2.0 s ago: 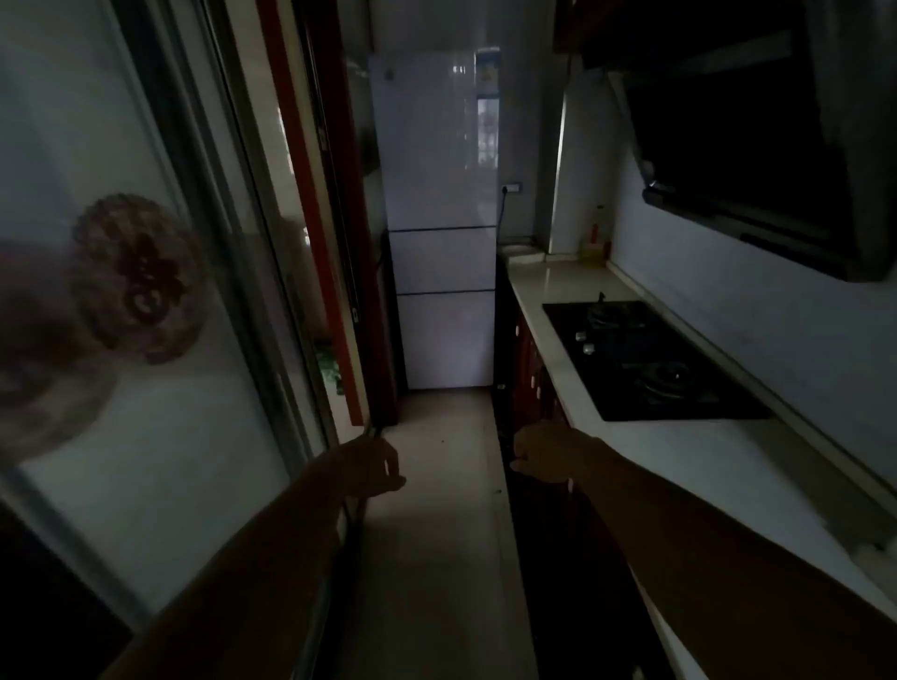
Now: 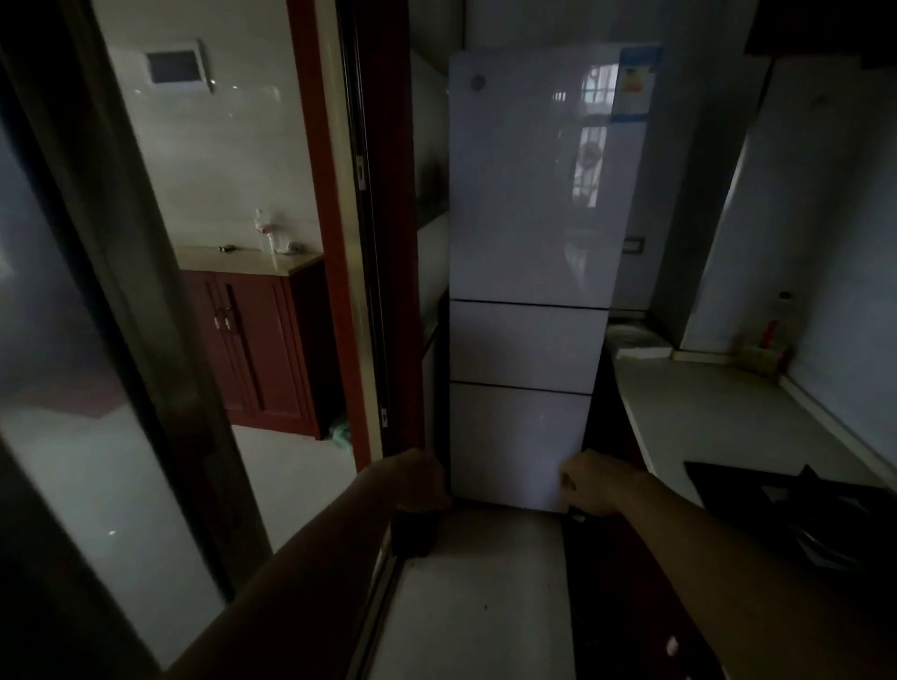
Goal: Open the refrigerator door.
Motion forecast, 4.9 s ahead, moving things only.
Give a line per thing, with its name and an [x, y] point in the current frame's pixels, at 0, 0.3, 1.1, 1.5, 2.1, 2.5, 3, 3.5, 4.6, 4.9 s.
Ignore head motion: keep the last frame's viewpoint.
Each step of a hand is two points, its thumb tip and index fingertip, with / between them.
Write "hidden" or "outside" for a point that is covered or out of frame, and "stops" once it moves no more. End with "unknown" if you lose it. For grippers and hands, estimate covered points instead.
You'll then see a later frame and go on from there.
left hand: [442, 504]/[433, 499] [449, 430]/[442, 427] [477, 359]/[468, 361] [488, 343]/[481, 342] [479, 308]/[471, 315] [474, 253]/[465, 251] [479, 241]/[446, 222] [477, 243]/[446, 219] [487, 263]/[459, 251] [500, 270]/[477, 261]
right hand: [560, 493]/[574, 495] [528, 429]/[542, 430] [540, 350]/[549, 355] [546, 335]/[553, 341] [523, 303]/[533, 308] [487, 250]/[483, 246] [467, 218]/[445, 200] [462, 209]/[449, 198] [468, 213]/[463, 211] [489, 211]/[481, 214]

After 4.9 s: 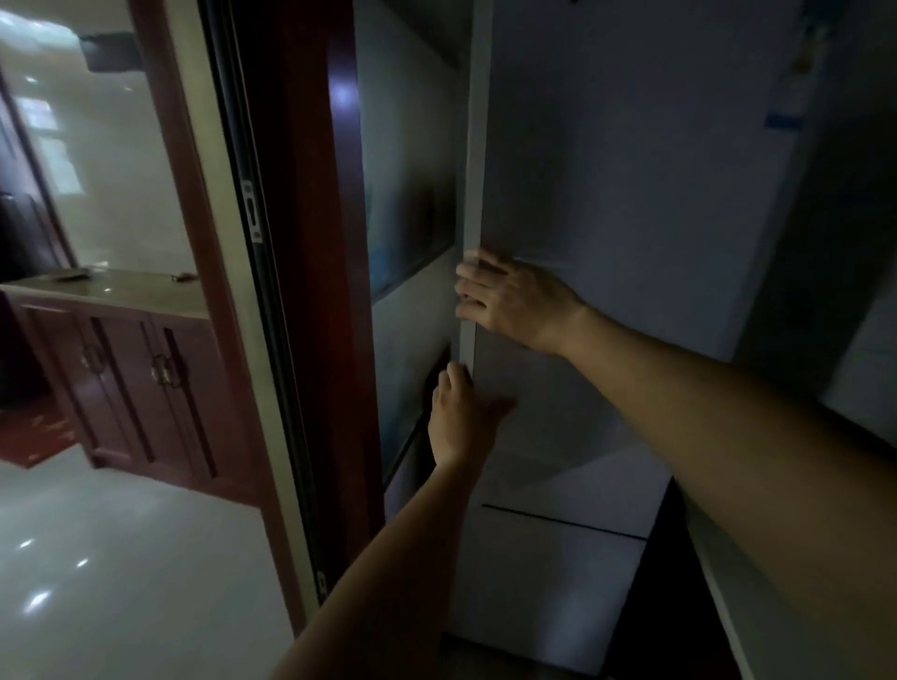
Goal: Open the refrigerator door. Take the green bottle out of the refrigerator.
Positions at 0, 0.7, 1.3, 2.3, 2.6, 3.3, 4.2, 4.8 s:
white upper refrigerator door: [617, 224] [692, 236] [848, 251] outside outside outside stops
left hand: [514, 402]/[471, 380] [634, 495]/[573, 417] [890, 544]/[786, 402] outside outside outside/[888, 442] [489, 393]/[487, 386] [528, 309]/[526, 309]
right hand: [498, 295]/[481, 295] [620, 454]/[646, 352] outside outside outside outside [643, 400]/[644, 392] [624, 297]/[625, 297]

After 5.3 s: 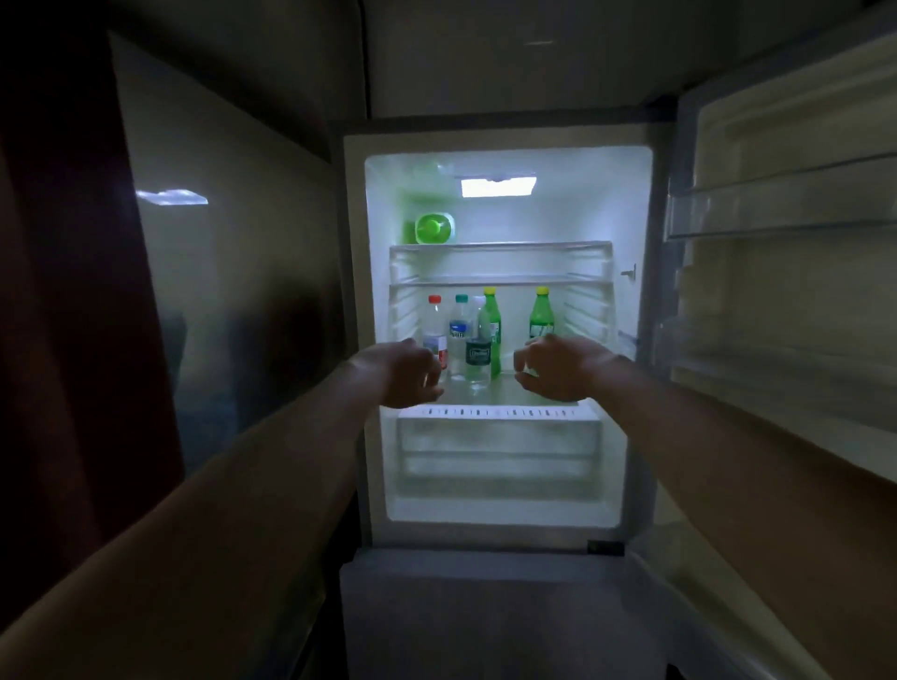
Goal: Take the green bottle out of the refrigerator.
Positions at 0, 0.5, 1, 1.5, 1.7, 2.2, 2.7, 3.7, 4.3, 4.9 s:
large green tea bottle: [435, 229] [435, 229] [435, 229] [446, 228] [445, 230] [445, 226] [446, 222] [454, 250] [464, 271] [474, 318]
left hand: [440, 387]/[429, 390] [430, 284]/[418, 290] [433, 221]/[428, 219] [444, 239]/[442, 223] [434, 234]/[441, 231] [444, 232]/[443, 225] [451, 228]/[447, 205] [454, 176]/[461, 169] [462, 189]/[462, 185] [472, 223]/[467, 218]
right hand: [518, 376]/[521, 368] [469, 284]/[474, 282] [484, 246]/[494, 233] [488, 246]/[508, 250] [488, 245]/[507, 249] [488, 246]/[508, 248] [491, 247]/[506, 242] [496, 260]/[504, 239] [480, 269]/[483, 261] [485, 318]/[501, 302]

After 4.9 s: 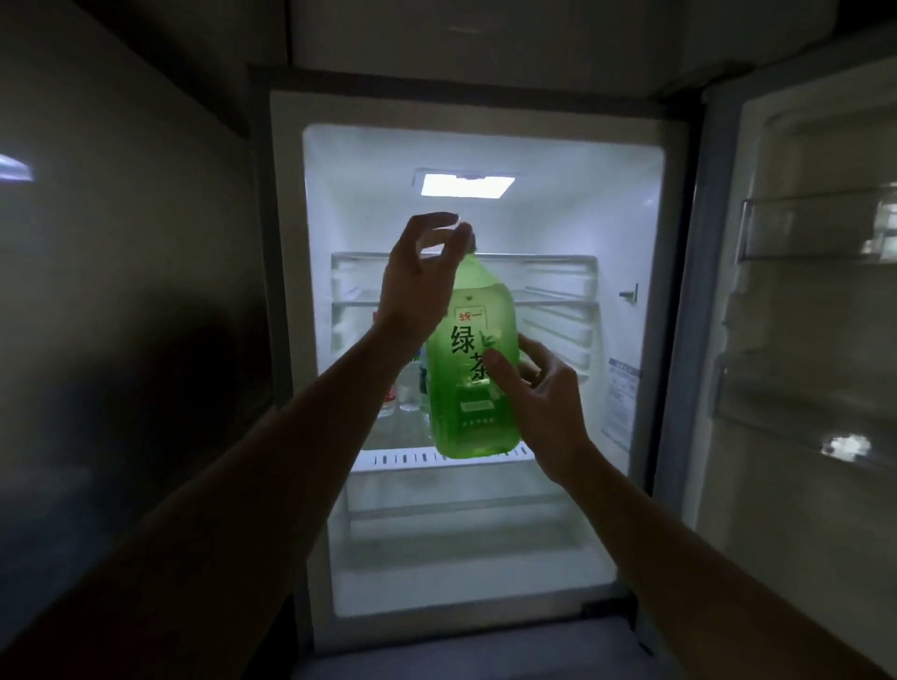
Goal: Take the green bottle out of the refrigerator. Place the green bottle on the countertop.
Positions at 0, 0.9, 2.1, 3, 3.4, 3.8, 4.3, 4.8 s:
large green tea bottle: [472, 358] outside hidden hidden hidden hidden hidden hidden
left hand: [470, 226]/[458, 219] outside/[602, 656] unknown
right hand: [488, 358]/[499, 332] outside unknown

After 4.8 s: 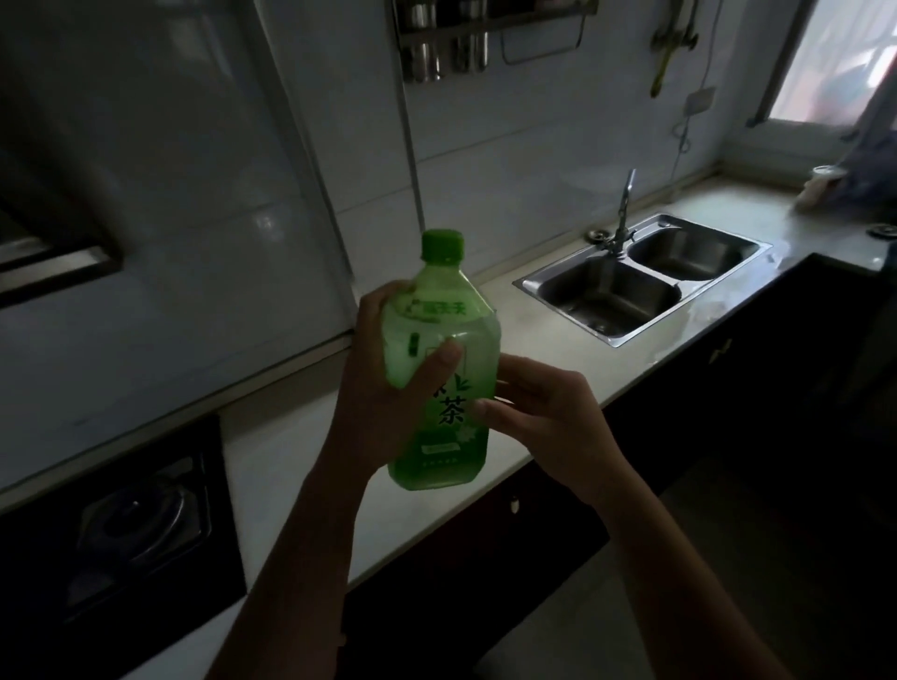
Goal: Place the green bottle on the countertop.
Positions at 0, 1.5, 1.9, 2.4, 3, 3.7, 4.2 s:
large green tea bottle: [442, 372] [538, 287] [480, 322] [404, 359] [385, 362] stops
left hand: [453, 340]/[416, 283] [549, 262]/[504, 267] [489, 296]/[451, 306] [419, 339]/[392, 344] [402, 365]/[369, 350] [401, 373]/[372, 352] [400, 375]/[366, 361]
right hand: [479, 403]/[471, 355] [557, 290]/[536, 285] [499, 324]/[483, 323] [422, 365]/[415, 366] [395, 373]/[391, 366] [402, 378]/[399, 365] [394, 371]/[392, 357]

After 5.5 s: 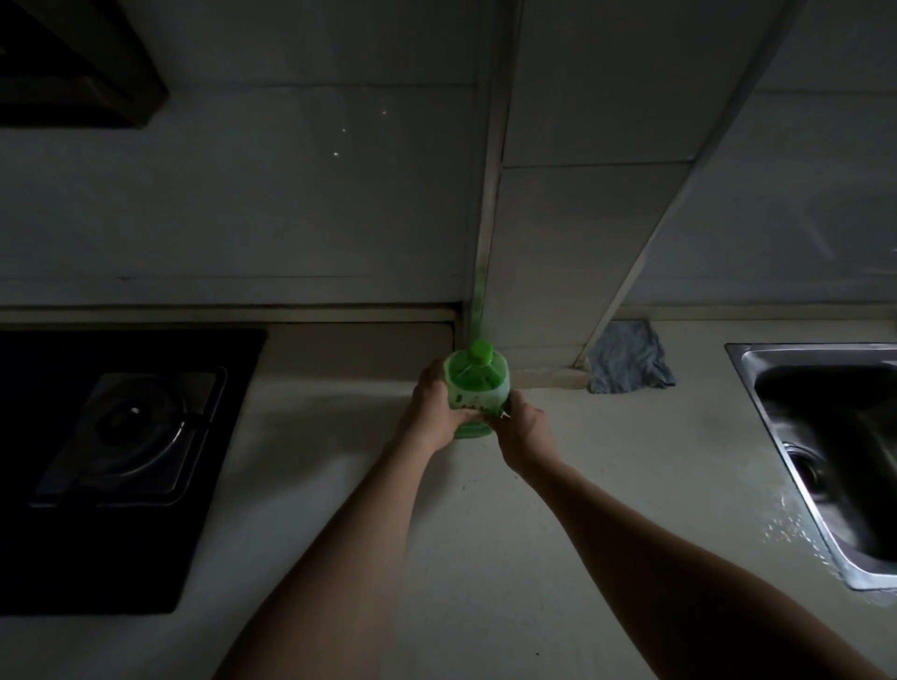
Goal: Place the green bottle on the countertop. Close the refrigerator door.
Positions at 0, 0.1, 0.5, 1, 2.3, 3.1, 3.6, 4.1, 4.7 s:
left hand: [481, 415]/[451, 366] [483, 415]/[451, 367] [461, 428]/[419, 387] [348, 555]/[339, 553] unknown
right hand: [488, 411]/[495, 400] [488, 411]/[495, 400] [498, 441]/[508, 419] [471, 501]/[471, 472] unknown

